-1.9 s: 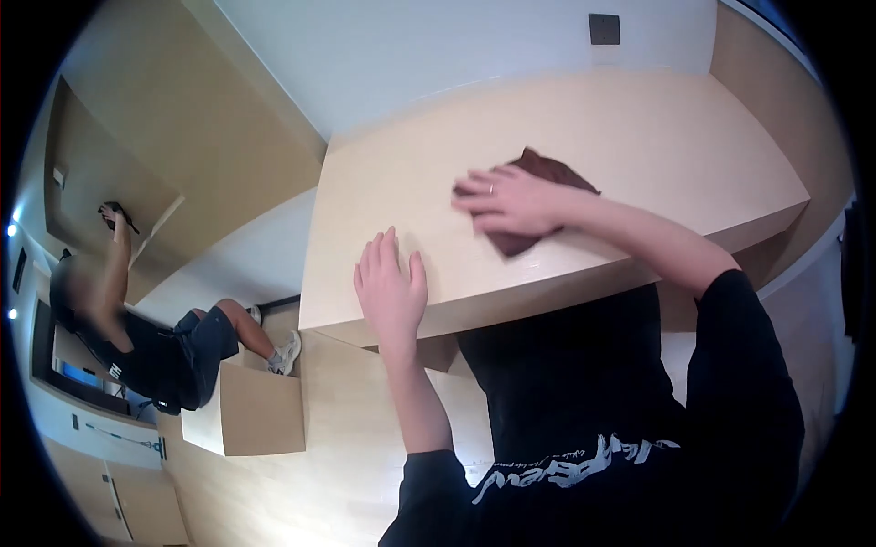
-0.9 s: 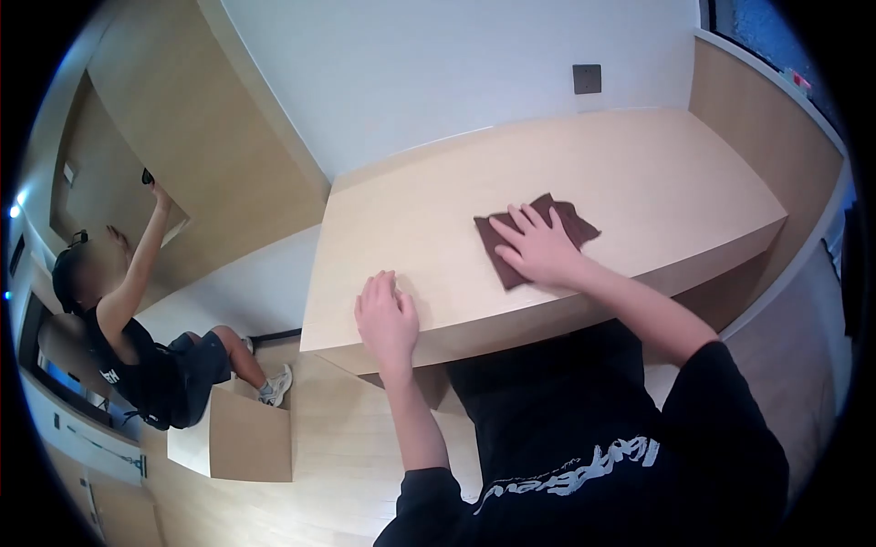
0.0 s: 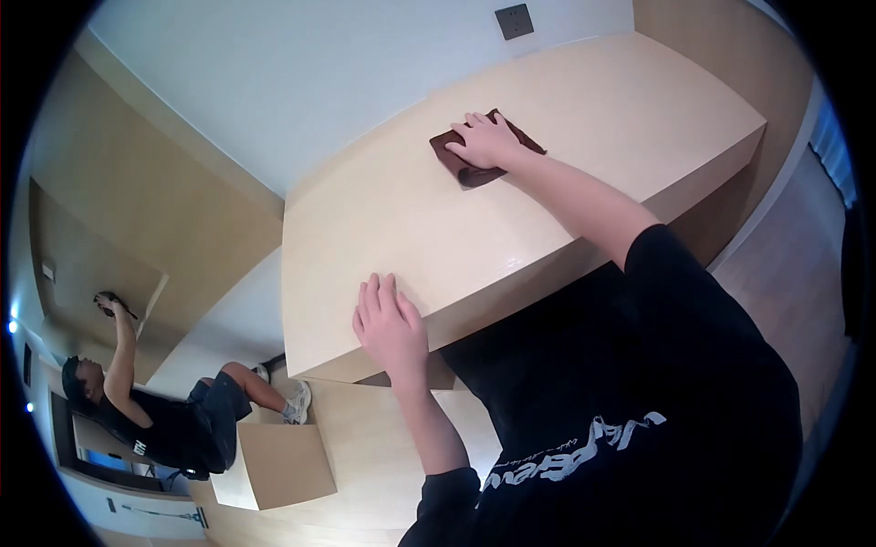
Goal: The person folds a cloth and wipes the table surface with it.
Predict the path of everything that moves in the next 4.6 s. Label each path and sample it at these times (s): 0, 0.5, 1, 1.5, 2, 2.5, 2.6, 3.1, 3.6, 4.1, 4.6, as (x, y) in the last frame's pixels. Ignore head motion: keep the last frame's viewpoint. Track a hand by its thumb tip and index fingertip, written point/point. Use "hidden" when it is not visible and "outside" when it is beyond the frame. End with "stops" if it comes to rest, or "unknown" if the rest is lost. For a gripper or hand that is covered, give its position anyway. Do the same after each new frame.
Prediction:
dark brown cloth: (483, 149) (522, 219) (534, 210) (521, 136) (553, 234) (535, 150) (533, 134) (536, 178) (547, 207) (502, 137) (503, 234)
left hand: (397, 297)/(388, 278) (428, 282)/(416, 259) (453, 259)/(426, 233) (457, 254)/(432, 229) (461, 253)/(436, 230) (460, 255)/(436, 231) (461, 256)/(437, 230) (460, 257)/(437, 232) (468, 259)/(445, 236) stops
right hand: (450, 147)/(453, 124) (498, 226)/(481, 195) (513, 207)/(504, 178) (498, 135)/(498, 114) (541, 244)/(525, 215) (505, 133)/(501, 121) (509, 117)/(507, 107) (506, 184)/(501, 152) (529, 222)/(518, 189) (473, 140)/(478, 117) (492, 262)/(473, 227)

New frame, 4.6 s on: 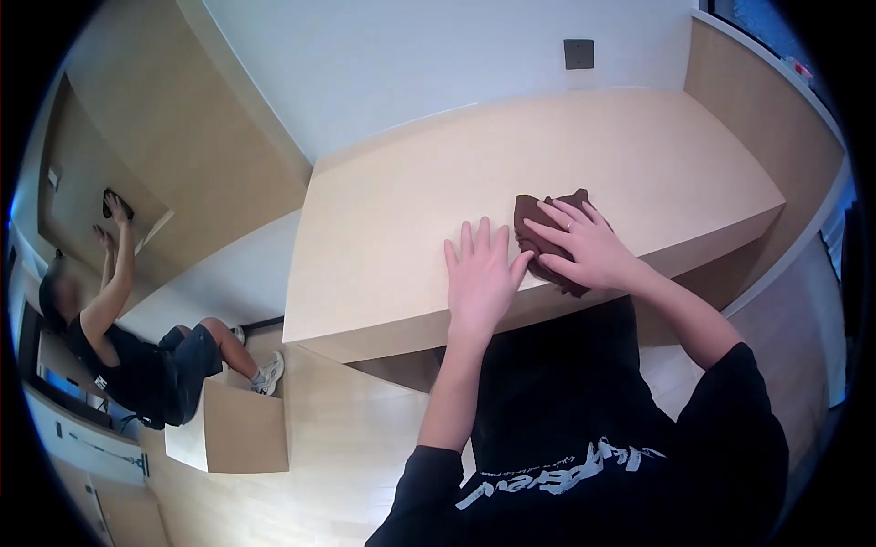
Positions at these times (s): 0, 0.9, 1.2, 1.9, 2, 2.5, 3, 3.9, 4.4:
dark brown cloth: (560, 238) (502, 172) (467, 274) (574, 136) (542, 138) (380, 260) (521, 154) (418, 178) (345, 228)
left hand: (525, 254)/(500, 227) (430, 284)/(430, 279) (428, 287)/(430, 285) (379, 311)/(382, 303) (379, 309)/(383, 301) (382, 307)/(387, 299) stops
right hand: (545, 262)/(531, 225) (479, 180)/(472, 157) (455, 311)/(425, 284) (549, 128)/(558, 115) (516, 139)/(519, 128) (370, 291)/(349, 272) (501, 155)/(495, 137) (398, 186)/(394, 176) (324, 239)/(318, 227)

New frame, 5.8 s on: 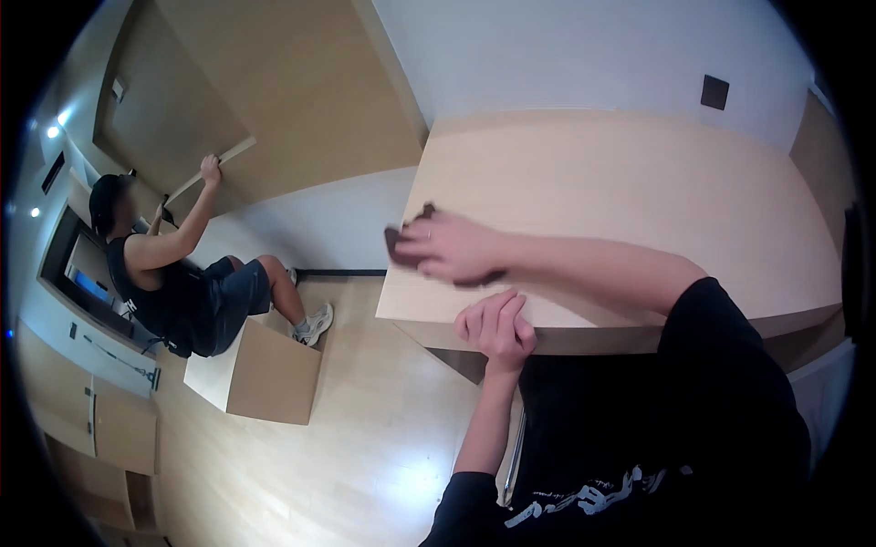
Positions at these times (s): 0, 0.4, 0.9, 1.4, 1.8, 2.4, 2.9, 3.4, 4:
dark brown cloth: (438, 246) (628, 184) (722, 162) (439, 215) (454, 154) (480, 144) (514, 156) (502, 163) (505, 158)
left hand: (514, 313)/(518, 299) (434, 328)/(428, 306) (413, 293)/(418, 278) (418, 292)/(424, 277) (428, 295)/(432, 284) (442, 287)/(432, 280) (521, 228)/(511, 214) (575, 273)/(556, 233) (597, 334)/(578, 292)
right hand: (427, 270)/(404, 251) (612, 183)/(599, 161) (711, 147)/(728, 149) (428, 240)/(407, 217) (437, 159)/(430, 144) (464, 144)/(461, 129) (495, 158)/(493, 136) (485, 160)/(485, 138) (487, 156)/(487, 135)

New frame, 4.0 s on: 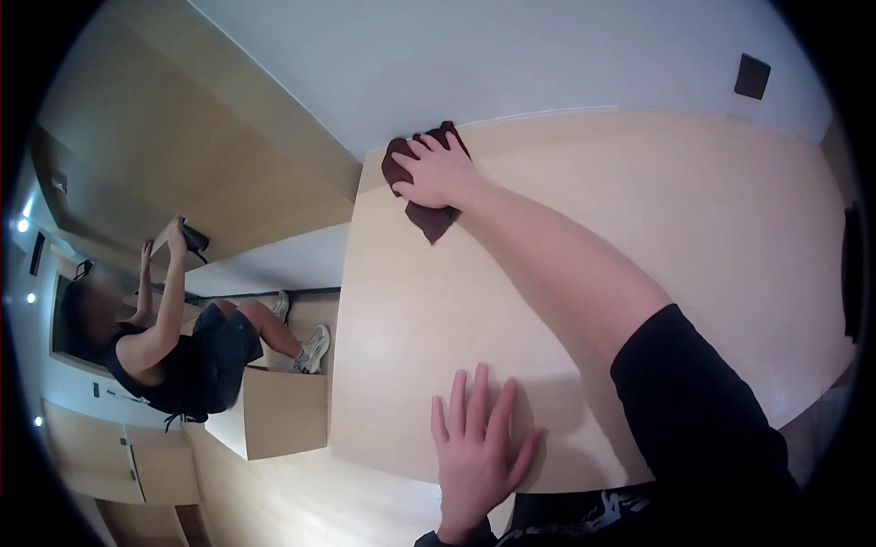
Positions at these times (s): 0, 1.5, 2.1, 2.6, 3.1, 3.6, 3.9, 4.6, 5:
dark brown cloth: (427, 178) (443, 179) (441, 179) (440, 177) (444, 178) (448, 179) (455, 173) stops
left hand: (536, 431)/(508, 385) (430, 384)/(405, 335) (447, 413)/(420, 367) (453, 422)/(426, 379) (412, 396)/(387, 352) (474, 412)/(447, 356) (474, 415)/(448, 363) (472, 425)/(448, 376) (464, 417)/(440, 369)
right hand: (400, 185)/(401, 153) (410, 181)/(418, 145) (410, 185)/(415, 150) (409, 181)/(412, 148) (408, 187)/(414, 149) (413, 185)/(421, 145) (421, 179)/(431, 141) stops

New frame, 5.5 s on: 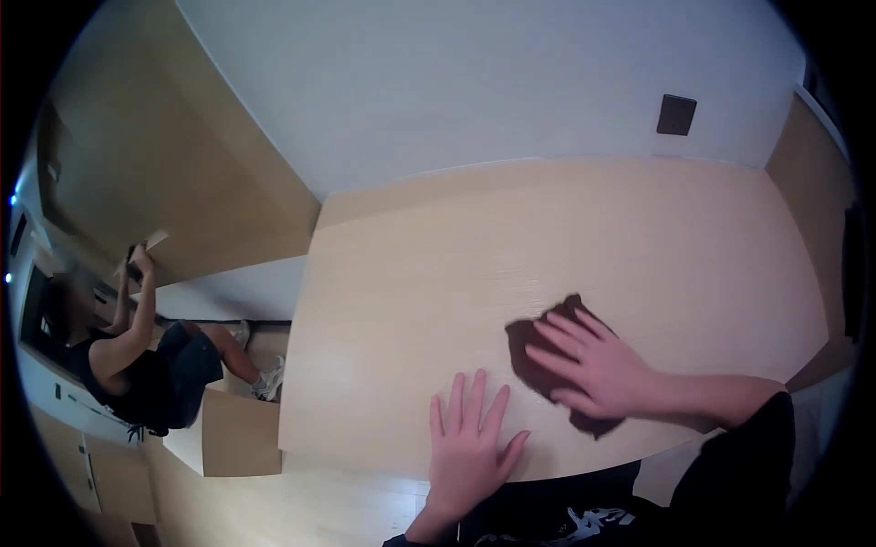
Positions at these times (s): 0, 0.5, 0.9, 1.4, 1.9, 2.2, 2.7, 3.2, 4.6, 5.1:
dark brown cloth: (565, 361) (549, 215) (594, 267) (655, 352) (630, 255) (595, 183) (616, 214) (661, 365) (715, 372) (693, 238)
left hand: (522, 434)/(503, 390) (543, 420)/(528, 377) (546, 408)/(535, 369) (545, 412)/(534, 371) (548, 412)/(536, 365) (553, 409)/(537, 369) (558, 410)/(543, 372) (558, 408)/(541, 370) (655, 418)/(682, 379) (667, 414)/(689, 373)
right hand: (555, 396)/(534, 349) (529, 214)/(522, 185) unknown

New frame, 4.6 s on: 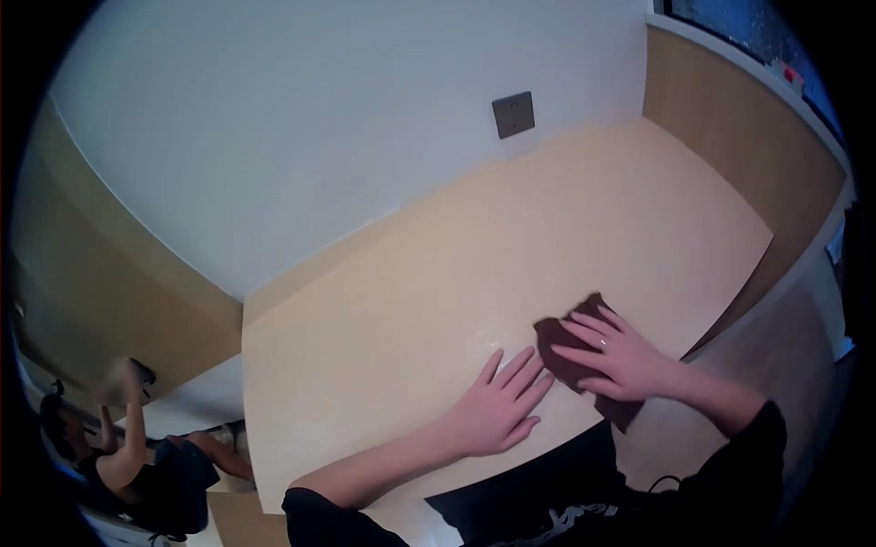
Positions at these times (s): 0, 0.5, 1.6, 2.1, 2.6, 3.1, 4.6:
dark brown cloth: (589, 354) (540, 234) (583, 334) (539, 245) (513, 191) (612, 333) (547, 207)
left hand: (532, 418)/(548, 374) (542, 411)/(552, 367) (518, 462)/(540, 426) (512, 469)/(540, 440) (520, 476)/(553, 444) (516, 481)/(549, 447) (514, 467)/(551, 438)
right hand: (582, 387)/(559, 349) (520, 235)/(517, 204) (570, 360)/(561, 307) (521, 249)/(515, 211) (493, 190)/(500, 166) (608, 350)/(598, 303) (522, 216)/(528, 182)

